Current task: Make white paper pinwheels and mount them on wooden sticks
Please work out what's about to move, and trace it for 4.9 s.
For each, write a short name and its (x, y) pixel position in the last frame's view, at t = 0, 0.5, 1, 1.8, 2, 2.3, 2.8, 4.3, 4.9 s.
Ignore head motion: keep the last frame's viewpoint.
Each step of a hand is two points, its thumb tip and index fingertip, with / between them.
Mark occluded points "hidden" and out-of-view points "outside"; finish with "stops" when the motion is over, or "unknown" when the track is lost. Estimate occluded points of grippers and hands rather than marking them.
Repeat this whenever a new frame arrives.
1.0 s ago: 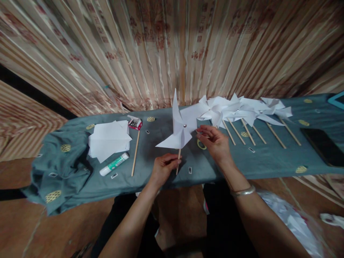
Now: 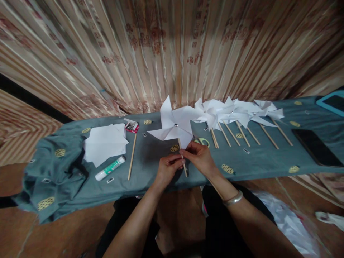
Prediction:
white paper pinwheel on a wooden stick: (176, 128) (197, 112) (197, 113) (195, 118) (193, 118) stops
scissors with pale green handles: (201, 140) (201, 140) (201, 140) (201, 140) (201, 140) (198, 142) (189, 152) (182, 150) (182, 150)
square sheet of white paper: (106, 144) (106, 144) (106, 144) (106, 144) (106, 144) (106, 144) (106, 144) (114, 150) (152, 163)
left hand: (188, 160)/(186, 157) (184, 158)/(183, 154) (178, 160)/(179, 156) (176, 161)/(177, 157) (174, 160)/(175, 157) (169, 161)/(171, 157) (160, 158)/(163, 155) (134, 169)/(139, 173) (145, 178)/(141, 164)
right hand: (180, 151)/(183, 153) (197, 129)/(207, 134) (198, 127)/(206, 131) (200, 130)/(203, 130) (202, 130)/(204, 128) (198, 134)/(198, 130) (184, 141)/(186, 140) (142, 147)/(142, 147) (180, 168)/(174, 166)

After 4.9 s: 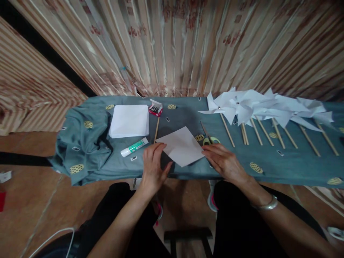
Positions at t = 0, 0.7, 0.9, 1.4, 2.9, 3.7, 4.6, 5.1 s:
square sheet of white paper: (182, 146) (189, 154) (187, 153) (185, 151) (185, 150) (191, 153) (226, 140) (202, 155)
left hand: (169, 160)/(168, 146) (177, 166)/(179, 156) (174, 162)/(174, 149) (184, 175)/(190, 162) (186, 178)/(189, 161) (171, 180)/(174, 162) (187, 166)/(192, 149) (183, 165)/(187, 162)
right hand: (207, 157)/(199, 153) (198, 163)/(194, 156) (194, 156)/(193, 147) (193, 151)/(193, 142) (192, 151)/(192, 141) (218, 161)/(213, 147) (216, 157)/(213, 142) (198, 184)/(194, 163)

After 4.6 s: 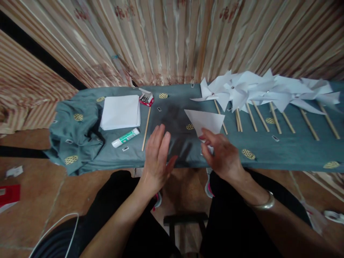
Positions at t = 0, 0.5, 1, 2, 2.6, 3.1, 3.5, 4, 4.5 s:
square sheet of white paper: (206, 125) (187, 142) (182, 148) (172, 142) stops
left hand: (173, 154)/(171, 135) (171, 154)/(176, 151) (165, 161)/(172, 156) (159, 153)/(159, 146) (178, 164)/(179, 147) stops
right hand: (203, 144)/(199, 129) (186, 171)/(182, 151) (197, 159)/(189, 157) (182, 138)/(183, 141) (180, 137)/(182, 139) (180, 136)/(182, 139) (180, 136)/(182, 139) (180, 136)/(182, 138) (176, 146)/(181, 131)

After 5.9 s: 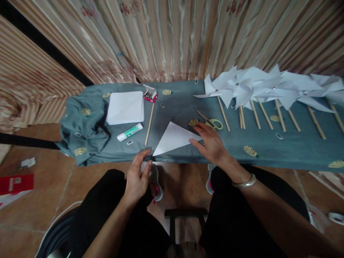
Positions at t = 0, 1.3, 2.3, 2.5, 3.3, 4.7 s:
scissors with pale green handles: (210, 121) hidden (206, 122) (207, 124) (193, 110) (181, 133)
square sheet of white paper: (174, 138) (189, 130) (166, 111) (166, 109) (165, 100) (154, 98)
left hand: (151, 161)/(151, 152) (186, 132)/(184, 131) (160, 112)/(160, 114) (161, 113)/(160, 112) (161, 111)/(160, 107) (158, 108)/(147, 101)
right hand: (191, 139)/(192, 129) (209, 120)/(205, 119) (210, 128)/(210, 121) (209, 127)/(208, 120) (193, 107)/(193, 110) (178, 138)/(174, 136)

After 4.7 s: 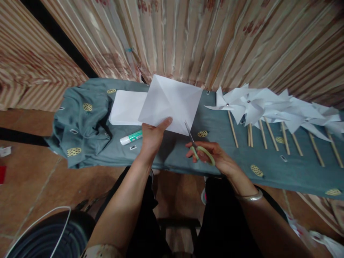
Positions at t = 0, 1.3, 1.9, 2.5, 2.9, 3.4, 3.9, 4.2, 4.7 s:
square sheet of white paper: (171, 105) (173, 106) (172, 106) (172, 106) (177, 109) (177, 110) (177, 109) (182, 112) (183, 113)
left hand: (174, 116)/(162, 106) (175, 118)/(167, 109) (174, 118)/(165, 109) (174, 118)/(164, 107) (178, 121)/(168, 109) (179, 122)/(169, 110) (180, 122)/(169, 110) (182, 124)/(173, 113) (184, 125)/(174, 113)

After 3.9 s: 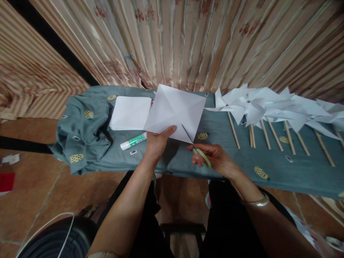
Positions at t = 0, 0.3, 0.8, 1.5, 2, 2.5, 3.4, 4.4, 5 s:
scissors with pale green handles: (196, 148) (197, 147) (197, 147) (197, 146) (196, 150) (231, 130) (218, 128) (197, 153) (196, 153)
square sheet of white paper: (175, 113) (180, 116) (181, 116) (180, 117) (180, 116) (183, 124) (190, 125) (170, 110) (171, 111)
left hand: (178, 125)/(167, 114) (180, 128)/(171, 117) (182, 129)/(172, 117) (182, 129)/(172, 116) (180, 128)/(170, 114) (180, 134)/(174, 125) (188, 129)/(181, 123) (163, 116)/(161, 112) (163, 118)/(160, 111)
right hand: (192, 157)/(187, 150) (192, 157)/(190, 150) (193, 157)/(192, 150) (192, 156)/(192, 151) (191, 158)/(189, 155) (225, 135)/(217, 131) (206, 132)/(208, 132) (196, 157)/(188, 159) (195, 155)/(187, 158)

